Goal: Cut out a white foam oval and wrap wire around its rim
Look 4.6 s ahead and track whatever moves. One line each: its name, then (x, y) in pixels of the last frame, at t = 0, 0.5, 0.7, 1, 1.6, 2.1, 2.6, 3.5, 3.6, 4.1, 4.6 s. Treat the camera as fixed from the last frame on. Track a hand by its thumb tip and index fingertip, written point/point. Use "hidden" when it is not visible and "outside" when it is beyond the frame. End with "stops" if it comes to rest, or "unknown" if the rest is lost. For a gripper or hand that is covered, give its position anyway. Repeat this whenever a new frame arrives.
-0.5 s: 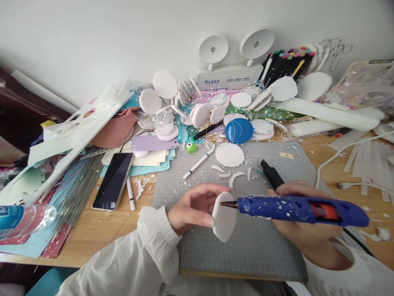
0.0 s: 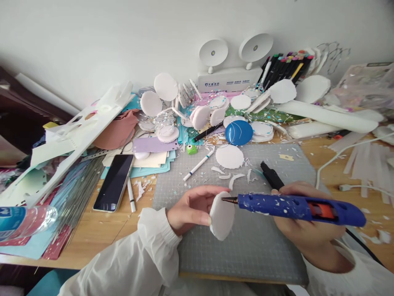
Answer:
blue hot glue gun: (297, 207) (289, 202) (322, 184) (350, 179) (348, 184) stops
white foam oval: (222, 216) (219, 211) (213, 200) (208, 191) (207, 193) (192, 186) (191, 190) (197, 192) (197, 193) (197, 196) (203, 195)
thin silver wire: hidden hidden hidden hidden hidden (256, 158) (258, 180) (250, 202) (249, 201) (240, 201) (245, 182)
left hand: (211, 223)/(227, 191) (206, 212)/(224, 186) (201, 200)/(218, 179) (194, 183)/(211, 175) (193, 183)/(211, 177) (175, 180)/(200, 168) (171, 179)/(199, 171) (178, 181)/(204, 173) (178, 183)/(202, 174) (177, 186)/(204, 175) (189, 183)/(212, 176)
right hand: (269, 191)/(282, 197) (266, 189)/(282, 198) (278, 182)/(300, 190) (328, 189)/(361, 197) (270, 147)/(272, 140) (268, 157)/(263, 157) (271, 204)/(263, 208) (252, 226)/(247, 238) (251, 226)/(243, 238) (241, 219)/(229, 205) (234, 215)/(223, 194)

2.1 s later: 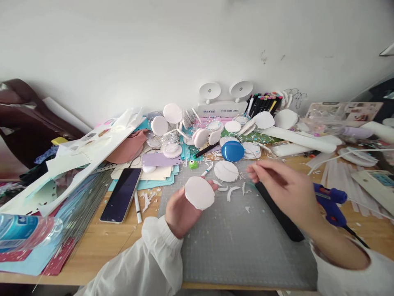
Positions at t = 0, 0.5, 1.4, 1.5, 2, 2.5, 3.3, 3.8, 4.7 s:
white foam oval: (199, 192) (198, 196) (203, 198) (202, 200) (203, 202) (208, 201) (212, 202) stops
thin silver wire: (247, 170) (251, 188) (246, 208) (245, 206) (238, 206) (241, 189) (244, 177) (236, 183) (234, 198)
left hand: (186, 187)/(205, 178) (182, 187)/(204, 181) (188, 189)/(208, 183) (188, 190)/(206, 184) (187, 193)/(208, 185) (197, 190)/(215, 185) (201, 189)/(221, 190) (202, 190)/(221, 191) (201, 191)/(217, 188)
right hand: (255, 169)/(252, 169) (262, 207)/(256, 210) (249, 227)/(245, 238) (248, 227)/(243, 238) (240, 222)/(230, 210) (234, 218)/(224, 200) (254, 197)/(238, 194) (251, 206)/(237, 201) (240, 222)/(230, 215)

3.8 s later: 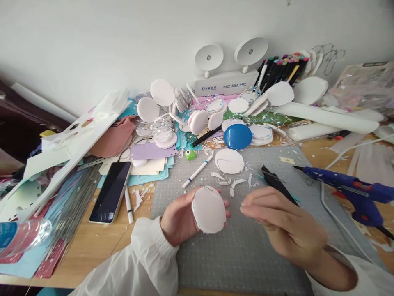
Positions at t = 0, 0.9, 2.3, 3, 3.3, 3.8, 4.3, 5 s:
white foam oval: (209, 210) (208, 206) (217, 209) (213, 205) (214, 207) (216, 213) (212, 211) (213, 214)
thin silver wire: (240, 185) (237, 202) (243, 208) (242, 213) (241, 214) (241, 227) (229, 216) (235, 226)
left hand: (194, 194)/(220, 192) (194, 195)/(216, 188) (208, 217)/(215, 187) (200, 202)/(213, 186) (200, 198)/(217, 189) (202, 200)/(222, 197) (197, 192)/(227, 197) (200, 191)/(230, 204)
right hand: (260, 216)/(241, 213) (244, 232)/(231, 227) (241, 241)/(226, 243) (245, 237)/(232, 238) (243, 231)/(229, 240) (234, 229)/(226, 240) (242, 234)/(227, 238) (231, 223)/(230, 239)

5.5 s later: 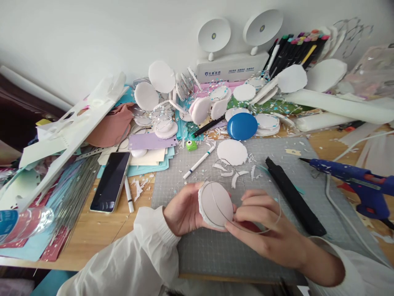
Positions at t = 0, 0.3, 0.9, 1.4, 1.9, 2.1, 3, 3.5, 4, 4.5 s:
white foam oval: (215, 205) (216, 207) (213, 207) (210, 220) (211, 227) (211, 228) (213, 221) (212, 216) (212, 212) (209, 219)
thin silver wire: (239, 220) (238, 221) (235, 215) (230, 225) (232, 230) (232, 230) (232, 226) (232, 226) (219, 216) (212, 225)
left hand: (203, 184)/(232, 197) (203, 185)/(230, 196) (198, 186)/(231, 193) (195, 192)/(237, 214) (201, 201)/(240, 224) (202, 203)/(240, 224) (199, 196)/(235, 213) (199, 189)/(237, 210) (201, 185)/(233, 200) (217, 198)/(227, 214)
right hand: (234, 216)/(238, 236) (235, 215)/(239, 236) (238, 217)/(233, 229) (279, 220)/(267, 206) (281, 234)/(268, 215) (279, 231)/(268, 216) (269, 230)/(268, 216) (255, 224)/(266, 218) (240, 228)/(253, 217) (240, 233)/(247, 226)

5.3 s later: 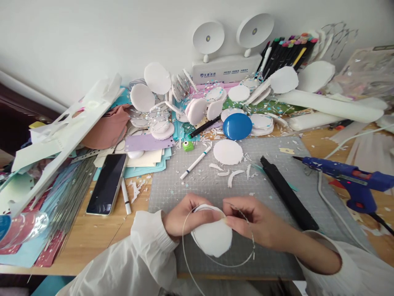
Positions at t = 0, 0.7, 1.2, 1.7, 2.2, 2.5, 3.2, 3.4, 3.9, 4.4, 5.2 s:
white foam oval: (212, 232) (214, 202) (215, 211) (214, 209) (215, 212) (226, 203) (223, 206) (221, 210) (224, 202) (223, 195) (222, 209)
thin silver wire: (219, 238) (221, 224) (223, 235) (223, 233) (225, 236) (241, 228) (243, 233) (245, 221) (240, 217) (238, 210) (238, 224)
left hand: (225, 217)/(212, 230) (213, 199)/(211, 214) (216, 208)/(210, 220) (217, 207)/(210, 218) (216, 212)/(209, 222) (192, 178)/(202, 182) (208, 218)/(221, 184) (212, 232)/(222, 180) (218, 210)/(213, 217) (213, 204)/(205, 224) (197, 189)/(204, 220)
right hand: (219, 221)/(239, 226) (229, 202)/(233, 217) (226, 220)/(234, 227) (228, 218)/(234, 223) (230, 212)/(232, 226) (234, 200)/(241, 216) (233, 200)/(235, 219) (232, 203)/(234, 222) (235, 204)/(237, 222) (232, 195)/(235, 213) (229, 202)/(233, 220)

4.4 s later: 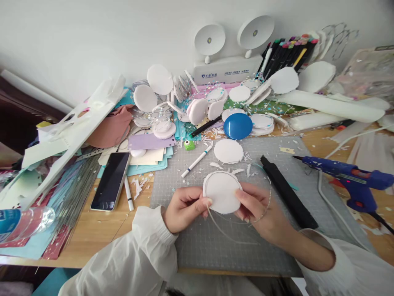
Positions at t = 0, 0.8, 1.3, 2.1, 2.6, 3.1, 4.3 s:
white foam oval: (222, 192) (221, 206) (219, 215) (228, 211) (222, 211) (225, 210) (234, 229)
thin silver wire: (236, 207) (237, 220) (233, 227) (241, 224) (235, 216) (237, 215) (245, 234)
left hand: (212, 200)/(205, 220) (197, 186)/(204, 217) (208, 196)/(203, 216) (202, 190)/(205, 192) (213, 198)/(207, 200) (202, 188)/(212, 184) (210, 204)/(209, 223)
right hand: (231, 192)/(235, 211) (229, 199)/(232, 217) (224, 208)/(228, 221) (232, 202)/(232, 216) (226, 201)/(238, 215) (230, 203)/(245, 217) (229, 210)/(236, 227)

